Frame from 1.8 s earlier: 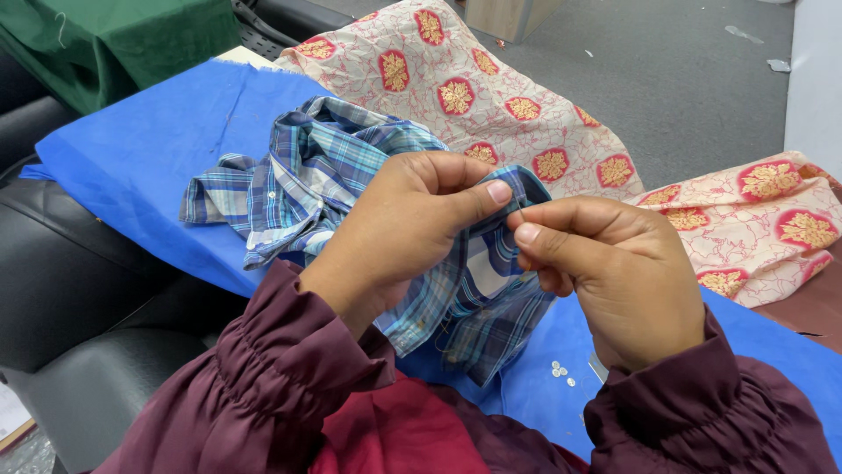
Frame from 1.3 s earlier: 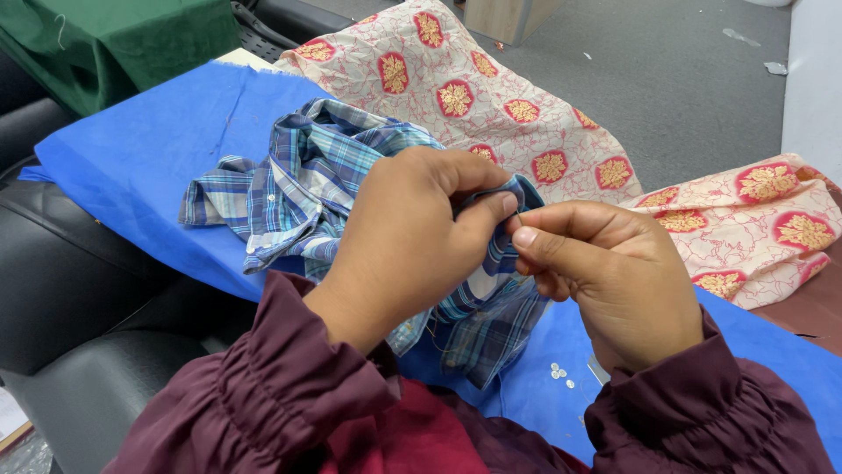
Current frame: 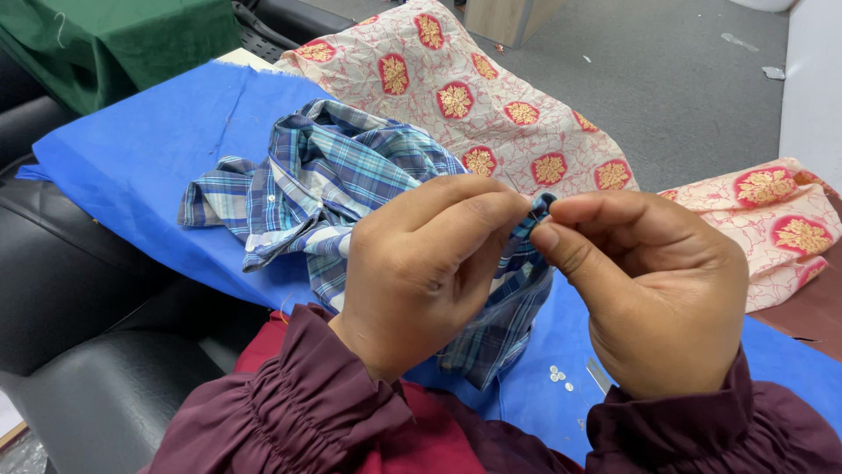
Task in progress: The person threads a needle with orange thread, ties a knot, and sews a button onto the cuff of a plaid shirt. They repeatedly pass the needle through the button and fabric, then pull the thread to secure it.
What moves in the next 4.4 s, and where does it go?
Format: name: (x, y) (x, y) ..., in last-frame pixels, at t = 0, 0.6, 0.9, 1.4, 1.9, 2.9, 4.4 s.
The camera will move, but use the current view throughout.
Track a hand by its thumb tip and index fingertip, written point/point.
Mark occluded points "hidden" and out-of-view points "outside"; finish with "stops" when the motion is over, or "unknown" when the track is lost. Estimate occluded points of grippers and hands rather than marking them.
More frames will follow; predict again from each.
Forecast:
blue plaid shirt: (368, 224) (377, 222) (387, 221) (395, 232) (400, 243) (379, 238) (388, 218)
small white button: (560, 375) (560, 375) (560, 375) (560, 375) (560, 375) (560, 375) (606, 190)
left hand: (509, 221)/(523, 199) (523, 258)/(545, 244) (521, 296)/(535, 292) (471, 293)/(481, 292) (366, 203)/(373, 198) (205, 162)/(210, 140) (521, 245)/(544, 223)
right hand: (546, 237)/(559, 214) (570, 236)/(531, 231) (606, 232)/(593, 241) (709, 326)/(715, 331) (668, 370)/(670, 369) (688, 384)/(687, 386) (621, 193)/(597, 202)

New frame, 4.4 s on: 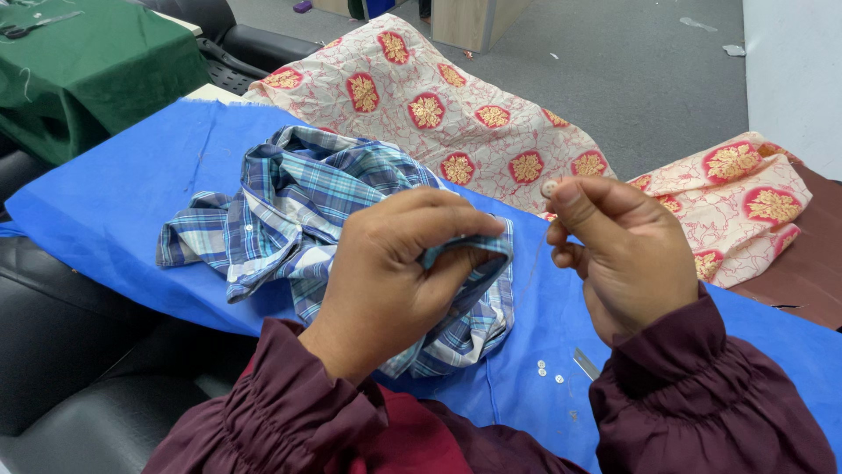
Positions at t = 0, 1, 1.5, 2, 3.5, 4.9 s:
blue plaid shirt: (342, 237) (316, 245) (315, 246) (312, 243) (311, 240) (286, 246)
small white button: (550, 190) (463, 191) (467, 197) (491, 219) (487, 226) hidden
left hand: (474, 251)/(493, 227) (464, 206)/(474, 192) (471, 218)/(477, 199) (471, 226)/(489, 205) (462, 241)/(493, 206) (460, 217)/(463, 183)
right hand: (571, 191)/(552, 200) (520, 228)/(507, 201) (522, 234)/(507, 211) (530, 207)/(496, 188) (537, 190)/(519, 201) (543, 180)/(528, 184)

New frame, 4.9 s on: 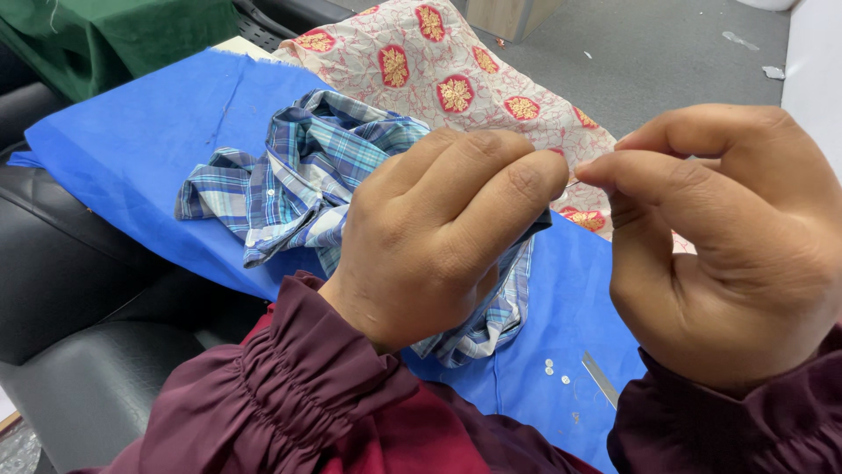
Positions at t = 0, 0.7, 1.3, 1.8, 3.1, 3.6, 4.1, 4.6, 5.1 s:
blue plaid shirt: (342, 208) (341, 209) (341, 207) (344, 207) (344, 206) (341, 203) (340, 204) (363, 212) (364, 209)
sewing needle with orange thread: (571, 180) (566, 189) (553, 191) (564, 191) hidden hidden hidden hidden hidden
left hand: (527, 203)/(546, 167) (514, 199)/(541, 165) (518, 198)/(541, 170) (515, 203)/(543, 168) (522, 211)/(535, 175) (522, 204)/(514, 193) (518, 213)/(524, 190) (530, 275)/(525, 266) (518, 254)/(518, 262)
right hand: (617, 177)/(605, 178) (587, 192)/(597, 178) (569, 209)/(576, 187) (585, 197)/(594, 178) (581, 217)/(587, 198) (579, 214)/(585, 195) (585, 206)/(583, 189) (576, 271)/(550, 248) (552, 263)/(551, 233)

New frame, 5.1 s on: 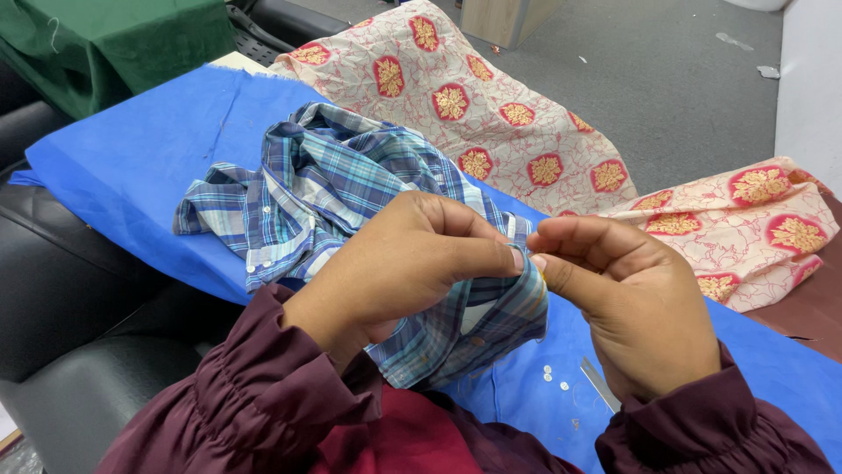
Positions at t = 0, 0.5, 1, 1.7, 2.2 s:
left hand: (510, 260)/(511, 268) (509, 257)/(510, 267) (510, 259)/(509, 264) (493, 249)/(502, 255) (515, 251)/(515, 263)
right hand: (546, 267)/(543, 237) (545, 259)/(531, 248) (549, 259)/(524, 249) (527, 272)/(513, 257) (539, 277)/(528, 268)

